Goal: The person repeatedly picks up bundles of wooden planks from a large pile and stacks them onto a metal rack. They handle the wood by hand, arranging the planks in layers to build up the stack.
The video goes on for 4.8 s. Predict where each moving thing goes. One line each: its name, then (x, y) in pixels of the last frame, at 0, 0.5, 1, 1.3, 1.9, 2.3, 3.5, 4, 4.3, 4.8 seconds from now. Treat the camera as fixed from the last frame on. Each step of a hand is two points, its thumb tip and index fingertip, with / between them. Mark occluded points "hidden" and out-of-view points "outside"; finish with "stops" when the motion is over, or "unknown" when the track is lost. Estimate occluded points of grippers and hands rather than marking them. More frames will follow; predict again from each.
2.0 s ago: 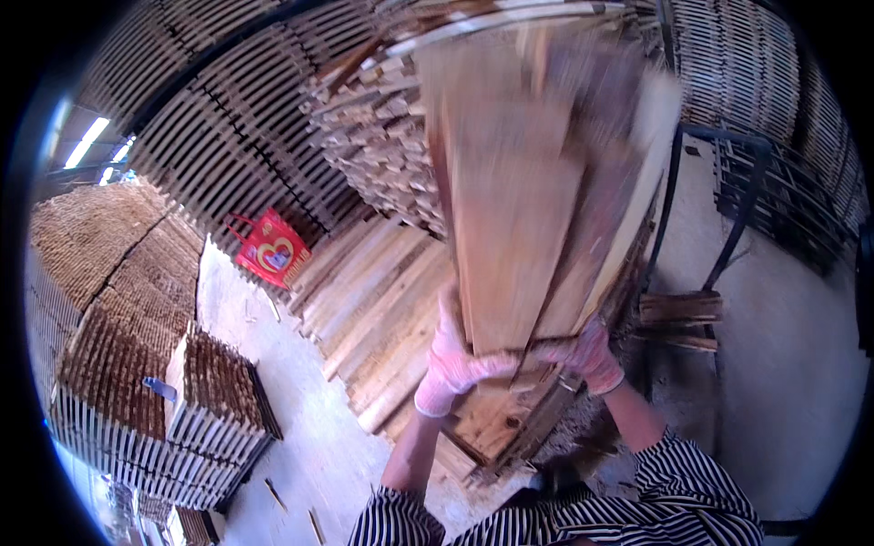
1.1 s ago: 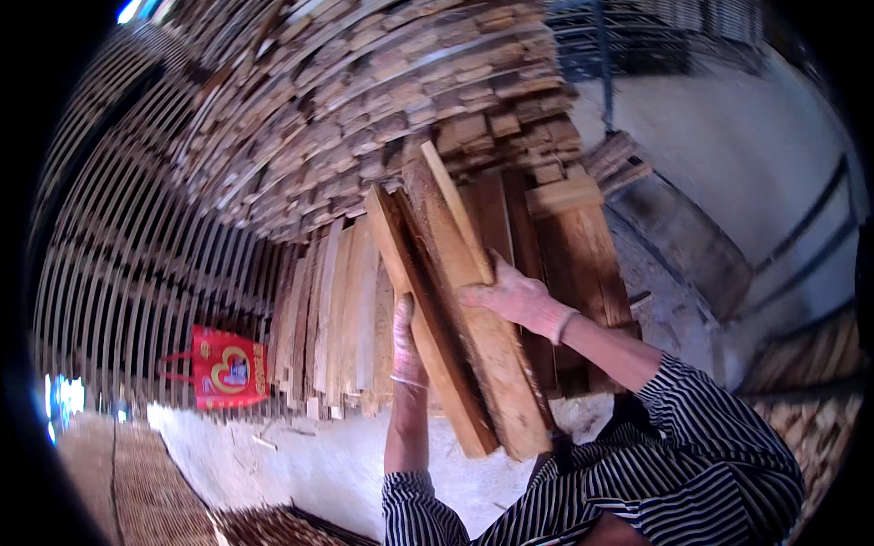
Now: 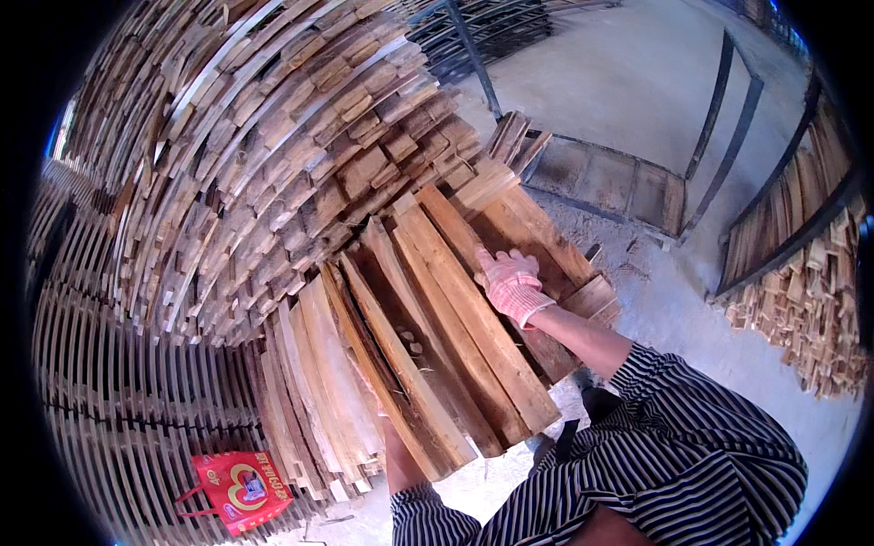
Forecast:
bundle of wide wooden planks: (437, 328) (437, 327) (434, 329) (439, 319) (437, 320) (448, 308) (451, 304) (464, 303) (480, 283) (479, 284)
left hand: (361, 351)/(397, 329) (420, 401)/(442, 361) (451, 414)/(470, 369) (388, 404)/(414, 365) (452, 383)/(479, 341) (375, 366)/(406, 332) (402, 317)/(429, 282) (431, 281)/(465, 280) (465, 257)/(503, 243) (538, 277)/(501, 242)
right hand: (476, 277)/(480, 250) (433, 345)/(418, 321) (461, 321)/(478, 288) (452, 325)/(468, 294) (455, 341)/(446, 300) (507, 264)/(512, 228) (490, 338)/(493, 273) (527, 268)/(526, 247) (512, 296)/(517, 238) (529, 231)/(532, 208)

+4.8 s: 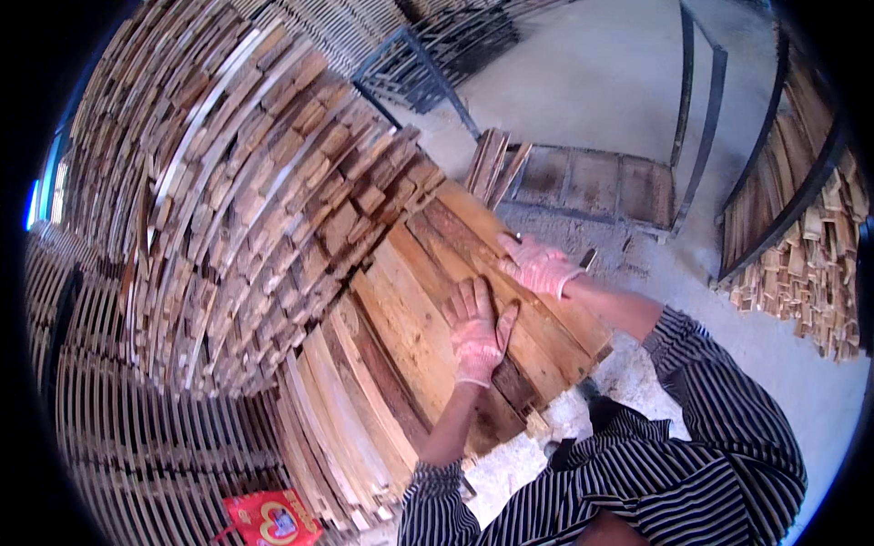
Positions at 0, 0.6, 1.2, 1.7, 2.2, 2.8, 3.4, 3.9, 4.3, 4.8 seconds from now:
bundle of wide wooden planks: (471, 314) (456, 304) stops
narrow brown wooden plank: (386, 382) (412, 385) (521, 500) (512, 445) (476, 477) (419, 486) (510, 191) (616, 162) (569, 81) (558, 124)
left hand: (515, 308)/(476, 279) (407, 369)/(384, 354) (496, 518)/(498, 492) (488, 462)/(509, 441) (455, 504)/(470, 479) (366, 516)/(375, 493) (422, 375)/(438, 349) (525, 146)/(519, 153) (509, 125)/(505, 136) (502, 202)/(506, 213)
right hand: (502, 263)/(504, 238) (489, 418)/(481, 366) (580, 487)/(541, 479) (540, 438)/(519, 447) (495, 477)/(477, 484) (423, 500)/(393, 499) (589, 288)/(579, 205) (610, 160)/(612, 177) (581, 94)/(571, 108) (555, 126)/(554, 135)

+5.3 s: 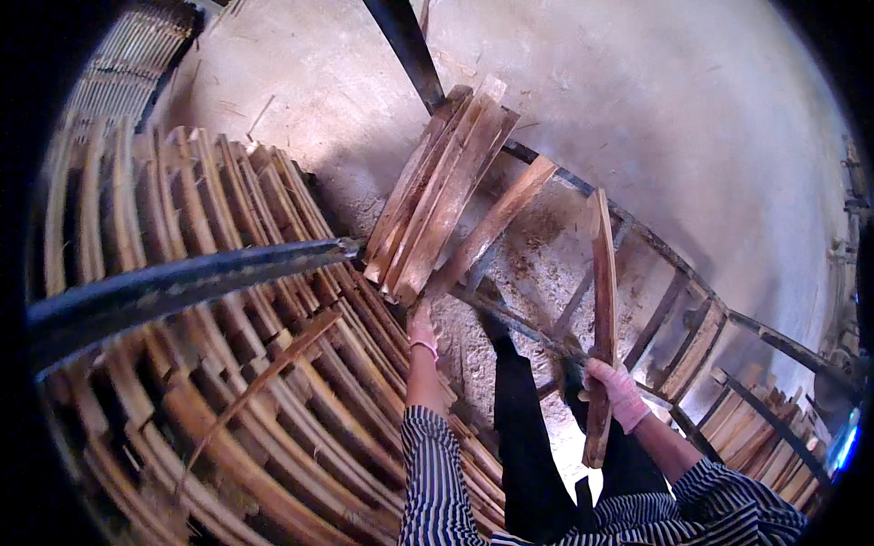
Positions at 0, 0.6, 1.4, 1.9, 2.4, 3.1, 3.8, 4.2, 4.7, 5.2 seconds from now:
narrow brown wooden plank: (602, 328) (561, 251) (625, 275) (766, 377) hidden hidden hidden outside outside outside
short pale wooden slat: (492, 228) (543, 260) (605, 277) (695, 357) outside hidden hidden hidden hidden hidden
reddish bark-edged wooden slats: (451, 198) (451, 198) (486, 218) (705, 389) hidden hidden hidden hidden outside outside
left hand: (426, 298)/(426, 304) (509, 368)/(503, 338) (499, 273)/(481, 257) (711, 510)/(694, 442) unknown
right hand: (590, 363)/(591, 366) (535, 279)/(549, 283) (614, 322)/(603, 309) (695, 528)/(715, 448) unknown

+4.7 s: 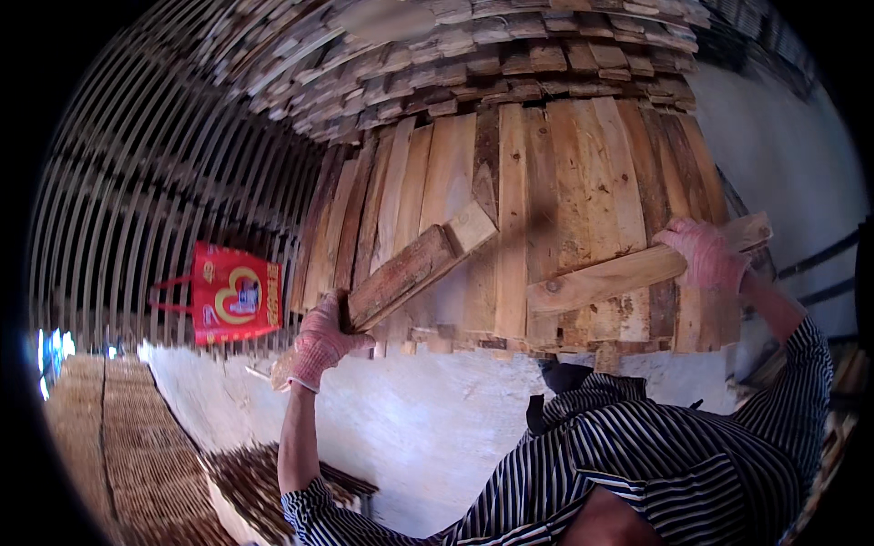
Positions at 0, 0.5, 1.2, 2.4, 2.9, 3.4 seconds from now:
narrow brown wooden plank: (649, 266) (611, 288) (619, 280) (762, 348) hidden hidden
reddish bark-edged wooden slats: (389, 289) (395, 262) (416, 248) hidden hidden hidden
left hand: (374, 342)/(349, 292) (372, 294)/(372, 251) (387, 283)/(401, 234) (756, 398)/(768, 385) (732, 275)/(734, 260) (689, 120)/(676, 107)
right hand: (682, 279)/(664, 237) (654, 307)/(643, 263) (639, 293)/(626, 258) (755, 343)/(761, 330) (773, 326)/(776, 305) (830, 233)/(827, 209)

